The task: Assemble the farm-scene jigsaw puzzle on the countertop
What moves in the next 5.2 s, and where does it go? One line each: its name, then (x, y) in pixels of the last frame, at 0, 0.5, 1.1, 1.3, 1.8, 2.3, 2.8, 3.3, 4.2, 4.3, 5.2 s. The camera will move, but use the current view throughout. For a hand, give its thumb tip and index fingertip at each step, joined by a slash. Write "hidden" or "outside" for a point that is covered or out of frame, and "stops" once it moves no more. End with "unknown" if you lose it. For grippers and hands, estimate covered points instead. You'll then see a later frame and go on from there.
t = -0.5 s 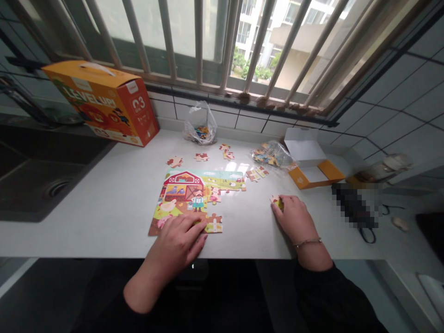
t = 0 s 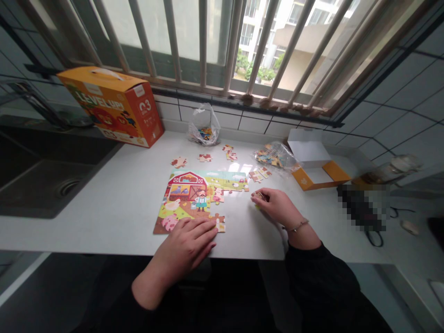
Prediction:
green and pink puzzle piece: (258, 197) (235, 208) (232, 220) (233, 221) (234, 222) (235, 218) (267, 196) hidden hidden hidden (272, 195)
fence corner puzzle piece: (256, 177) (256, 177) (256, 177) (256, 177) (256, 177) (256, 177) (256, 177) (256, 175) (256, 182) (253, 183) (235, 221)
right hand: (253, 198)/(254, 199) (237, 211)/(234, 200) (236, 233)/(230, 215) (237, 234)/(231, 216) (237, 233)/(232, 217) (239, 229)/(234, 215) (275, 196)/(271, 195) (256, 180)/(262, 179) (254, 178)/(253, 178) (252, 180)/(251, 183) (228, 226)/(231, 219)

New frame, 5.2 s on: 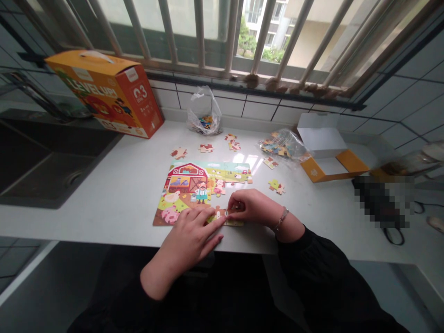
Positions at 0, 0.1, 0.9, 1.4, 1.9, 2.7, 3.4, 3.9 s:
fence corner puzzle piece: (235, 214) (235, 214) (235, 214) (236, 215) (235, 215) (234, 215) (235, 214) (255, 195)
right hand: (228, 218)/(231, 211) (227, 220)/(230, 209) (235, 227)/(229, 212) (236, 224)/(230, 213) (237, 224)/(230, 213) (235, 224)/(230, 214) (238, 220)/(231, 210) (258, 179)/(261, 174)

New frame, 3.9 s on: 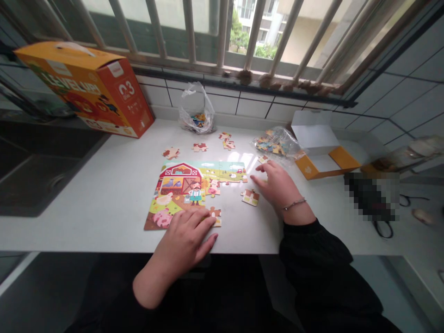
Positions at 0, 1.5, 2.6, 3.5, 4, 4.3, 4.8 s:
fence corner puzzle piece: (250, 197) (250, 197) (250, 197) (245, 213) (245, 217) (248, 215) (244, 218)
fence edge puzzle piece: (263, 160) (228, 221) (228, 219) (232, 217) stops
left hand: (213, 233)/(216, 222) (212, 233)/(215, 223) (215, 235)/(219, 221) (214, 233)/(219, 221) (234, 238)/(236, 219) (244, 241)/(243, 217) (242, 240)/(242, 218)
right hand: (253, 178)/(256, 173) (236, 226)/(229, 227) (229, 227)/(222, 215) (246, 219)/(244, 208) (245, 223)/(245, 215) (244, 222)/(245, 215) (266, 187)/(271, 183)

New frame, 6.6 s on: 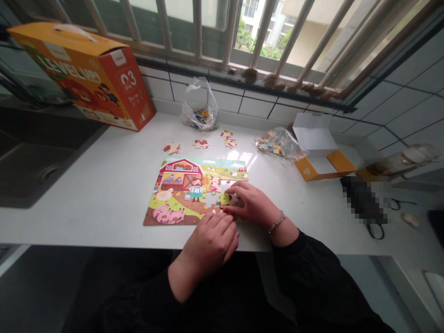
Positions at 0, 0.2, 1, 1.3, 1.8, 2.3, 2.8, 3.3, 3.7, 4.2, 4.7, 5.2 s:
green and pink puzzle piece: (228, 199) (220, 199) (209, 199) (209, 198) stops
cow body puzzle piece: (172, 148) (172, 148) (172, 148) (172, 148) (172, 148) (172, 148) (172, 146) (195, 143) (227, 186) (228, 190) (229, 193) (229, 194)
left hand: (237, 234)/(238, 227) (237, 235)/(235, 236) (225, 234)/(223, 239) (209, 213)/(211, 206) (212, 215)/(214, 207) (207, 203)/(207, 199) (174, 147)/(162, 146) (192, 148)/(184, 146) (226, 186)/(223, 184) (221, 187)/(217, 187) stops
right hand: (226, 209)/(226, 196) (218, 208)/(220, 198) (216, 206)/(210, 207) (214, 207)/(211, 208) (231, 195)/(222, 198) (246, 176)/(239, 181) (257, 165)/(250, 168) (255, 165)/(249, 164) (230, 189)/(228, 181) (234, 191)/(231, 184) (236, 193)/(235, 187) (234, 204)/(231, 189)

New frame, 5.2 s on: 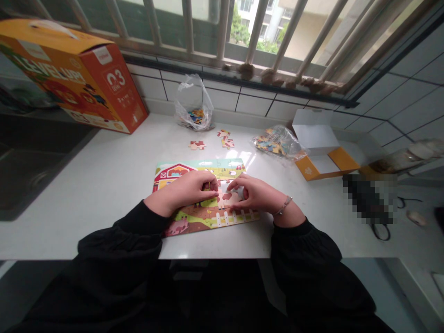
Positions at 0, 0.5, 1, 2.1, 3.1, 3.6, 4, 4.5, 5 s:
cow body puzzle piece: (228, 197) (230, 196) (213, 202) stops
green and brown cow puzzle piece: (228, 142) (228, 142) (228, 142) (235, 154) (235, 180) (232, 185) (231, 186) stops
left hand: (215, 193)/(215, 192) (228, 215)/(231, 194) (206, 217)/(212, 202) (196, 162)/(195, 159) stops
right hand: (232, 208)/(229, 193) (232, 202)/(228, 194) (247, 165)/(242, 164) (236, 158)/(237, 148) (234, 177)/(237, 175) (231, 181)/(237, 179) (228, 185)/(235, 185) (230, 185)/(233, 187) (232, 186)/(230, 186)

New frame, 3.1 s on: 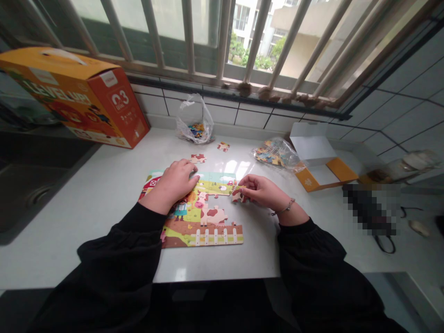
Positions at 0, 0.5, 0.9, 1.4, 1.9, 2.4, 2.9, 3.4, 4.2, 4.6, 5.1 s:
green and brown cow puzzle piece: (237, 194) (235, 199) (233, 200) stops
left hand: (198, 176)/(197, 171) (198, 176)/(197, 172) (198, 177)/(197, 172) (198, 177)/(198, 172) (198, 175)/(197, 172) (197, 169)/(194, 161) (197, 168)/(198, 163) (196, 168)/(197, 163) (197, 167)/(194, 158) (197, 165)/(193, 160) (201, 165)/(199, 162)
right hand: (236, 191)/(239, 188) (233, 195)/(239, 192) (230, 198)/(237, 198) (232, 199)/(235, 200) (234, 199)/(232, 199) (228, 206)/(235, 200) (228, 210)/(233, 199) (228, 210)/(234, 199) (237, 179)/(237, 179) (226, 154)/(228, 145) (226, 156)/(227, 145)

